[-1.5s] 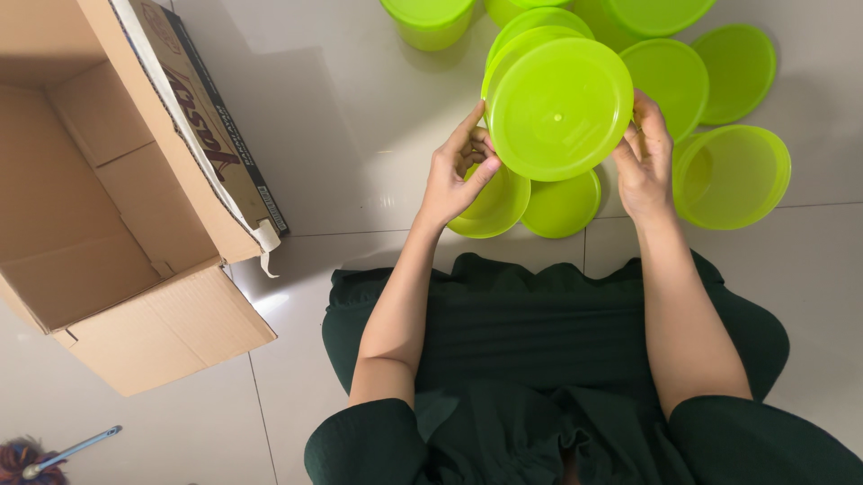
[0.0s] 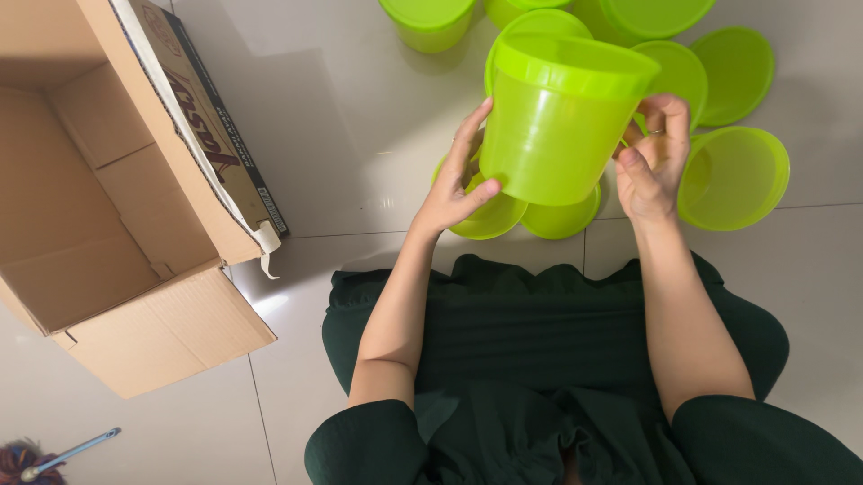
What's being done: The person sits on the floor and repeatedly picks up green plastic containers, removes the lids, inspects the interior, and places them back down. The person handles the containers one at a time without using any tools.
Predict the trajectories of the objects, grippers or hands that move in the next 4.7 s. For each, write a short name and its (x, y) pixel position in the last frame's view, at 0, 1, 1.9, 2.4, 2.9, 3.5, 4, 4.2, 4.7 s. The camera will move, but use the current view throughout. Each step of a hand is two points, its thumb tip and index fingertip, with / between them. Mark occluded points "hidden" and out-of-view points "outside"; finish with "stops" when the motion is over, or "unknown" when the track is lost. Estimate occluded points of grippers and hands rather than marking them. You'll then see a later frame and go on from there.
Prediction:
green plastic container: (556, 128) (543, 127) (528, 144) (532, 149) (534, 126) (535, 133) (525, 120) (537, 128) (539, 133)
round green plastic lid: (576, 61) (608, 89) (593, 141) (595, 147) (598, 106) (601, 120) (589, 100) (602, 114) (606, 122)
left hand: (502, 183)/(486, 106) (475, 153)/(482, 98) (496, 199)/(466, 92) (500, 192)/(474, 100) (520, 190)/(458, 93) (500, 174)/(467, 91) (501, 181)/(445, 90) (517, 196)/(462, 91) (514, 189)/(467, 88)
right hand: (624, 155)/(649, 107) (640, 169)/(664, 107) (636, 183)/(608, 106) (589, 210)/(612, 111) (634, 170)/(612, 95) (603, 188)/(618, 96) (634, 173)/(624, 94) (629, 178)/(614, 97) (606, 180)/(609, 101)

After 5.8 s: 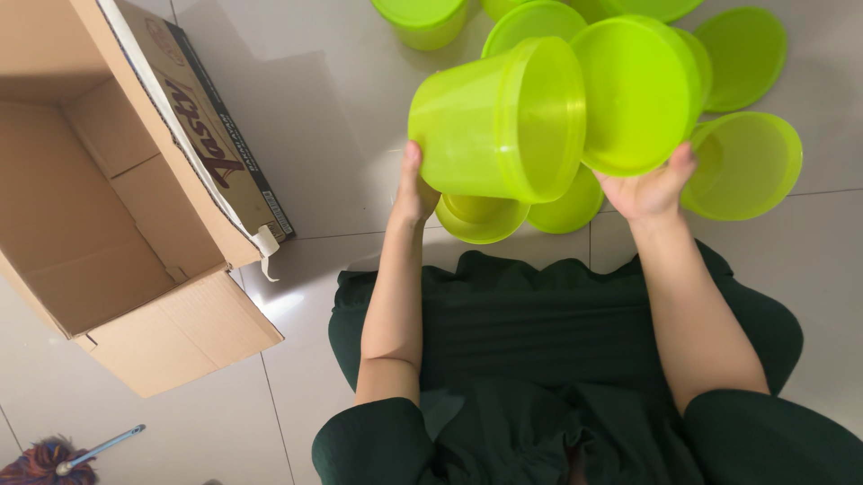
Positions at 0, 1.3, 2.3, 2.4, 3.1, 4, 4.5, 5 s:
green plastic container: (496, 124) (455, 117) (469, 108) (480, 116) (474, 134) (510, 123) (530, 129) (506, 114)
round green plastic lid: (634, 96) (625, 74) (627, 75) (601, 84) (562, 113) (634, 68) (669, 67) (673, 64)
left hand: (410, 141)/(445, 110) (362, 123)/(419, 94) (372, 125)/(424, 95) (384, 128)/(435, 101) (397, 141)/(437, 111) (480, 197)/(428, 97) (498, 205)/(464, 100) (488, 156)/(427, 87)
right hand: (688, 143)/(626, 84) (710, 112)/(624, 75) (677, 144)/(656, 85) (633, 166)/(634, 109) (583, 151)/(616, 80) (621, 115)/(615, 87) (656, 108)/(649, 83) (668, 110)/(669, 77)

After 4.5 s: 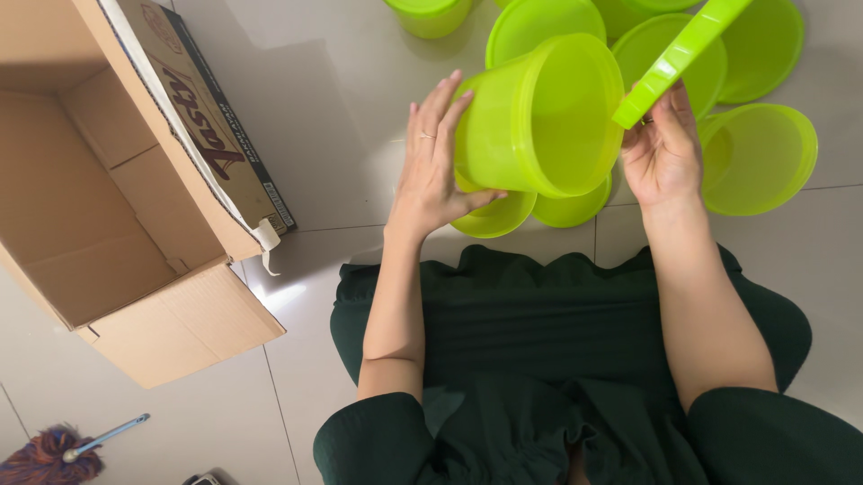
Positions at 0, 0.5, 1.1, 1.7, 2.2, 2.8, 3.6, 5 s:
green plastic container: (537, 119) (512, 103) (447, 88) (430, 77) (426, 77) (433, 78) (431, 77) (537, 126)
round green plastic lid: (682, 54) (688, 50) (618, 45) (576, 74) (585, 71) (613, 51) (602, 195) (571, 204)
left hand: (503, 197)/(469, 89) (494, 147)/(430, 75) (465, 127)/(381, 76) (453, 123)/(362, 76) (449, 123)/(360, 78) (456, 126)/(366, 77) (461, 133)/(381, 81) (512, 169)/(453, 95)
right hand: (668, 97)/(661, 70) (681, 99)/(682, 64) (631, 103)/(660, 75) (617, 124)/(628, 120) (612, 138)/(602, 141) (637, 106)/(663, 86) (641, 178)/(643, 153) (556, 167)/(587, 110)

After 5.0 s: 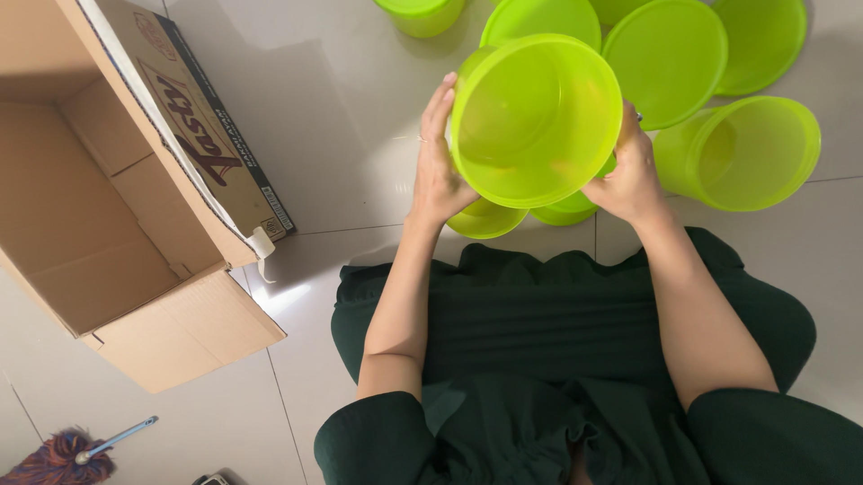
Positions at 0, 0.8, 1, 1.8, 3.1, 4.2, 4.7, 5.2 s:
green plastic container: (535, 119) (531, 88) (534, 92) (559, 93) (582, 94) (568, 114) (561, 115) (572, 109)
left hand: (511, 163)/(449, 89) (504, 168)/(464, 95) (490, 153)/(468, 94) (500, 156)/(480, 103) (498, 153)/(487, 97) (498, 150)/(484, 109) (499, 148)/(479, 101) (491, 149)/(484, 106)
right hand: (556, 160)/(585, 100) (587, 142)/(605, 79) (595, 137)/(606, 78) (628, 134)/(593, 78) (630, 124)/(625, 91) (594, 131)/(621, 62) (581, 147)/(616, 69) (588, 147)/(608, 88)

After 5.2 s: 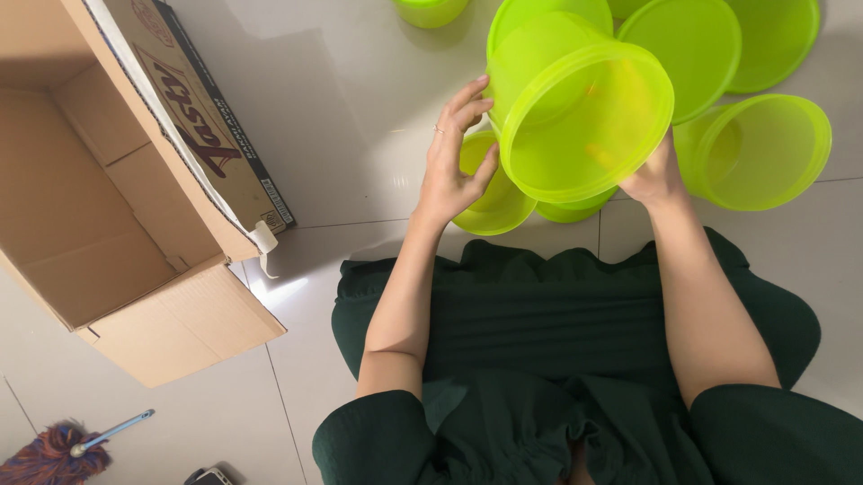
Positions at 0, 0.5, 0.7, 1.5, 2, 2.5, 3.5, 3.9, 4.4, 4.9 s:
green plastic container: (577, 108) (568, 73) (564, 79) (538, 78) (534, 74) (472, 60) (405, 83) (404, 91) (391, 114) (391, 114)
left hand: (495, 146)/(489, 102) (503, 147)/(480, 88) (506, 152)/(476, 91) (479, 135)/(443, 71) (474, 143)/(444, 67) (383, 130)/(360, 76) (345, 118)/(337, 95) (343, 120)/(336, 96) (344, 97)/(334, 79) (599, 163)/(599, 131)
right hand: (592, 146)/(614, 87) (607, 139)/(615, 71) (608, 134)/(613, 68) (613, 135)/(613, 71) (602, 141)/(611, 73) (556, 109)/(532, 74) (447, 89)/(433, 65) (447, 90)/(438, 66) (545, 147)/(536, 115) (763, 107)/(761, 93)

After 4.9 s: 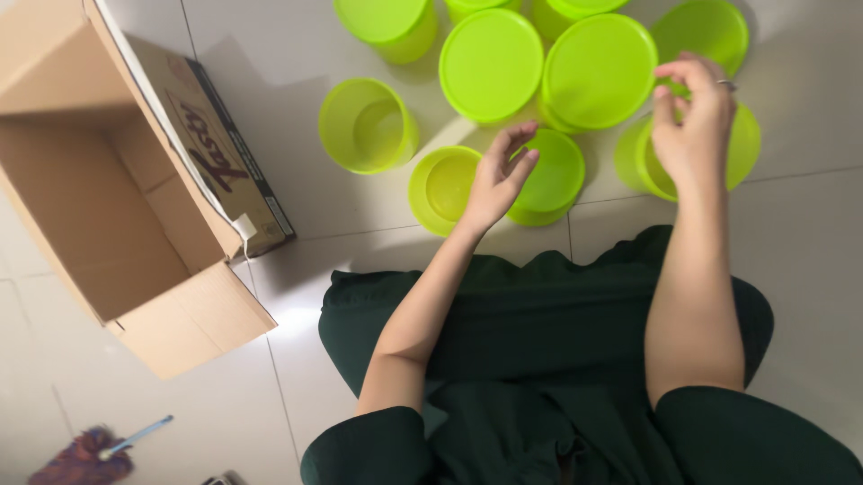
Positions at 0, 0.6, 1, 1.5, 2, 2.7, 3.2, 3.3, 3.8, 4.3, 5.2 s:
green plastic container with lid: (599, 73) (601, 78) (577, 79) (490, 103) (500, 112) (498, 100) (498, 109) (501, 109) (520, 113) (515, 106) (508, 100)
left hand: (535, 155)/(532, 128) (562, 127)/(553, 105) (517, 162)/(505, 123) (456, 172)/(418, 121) (455, 169)/(425, 110) (450, 160)/(426, 103) (456, 162)/(426, 98) (459, 163)/(427, 98) (470, 173)/(442, 109) (467, 166)/(433, 100) (474, 174)/(434, 109)
right hand: (665, 93)/(660, 81) (623, 97)/(649, 79) (681, 63)/(677, 42) (550, 118)/(557, 77) (564, 129)/(565, 83) (566, 120)/(560, 78) (559, 107)/(543, 67) (560, 109)/(541, 68) (578, 127)/(536, 85) (585, 103)/(550, 85) (570, 119)/(556, 73)

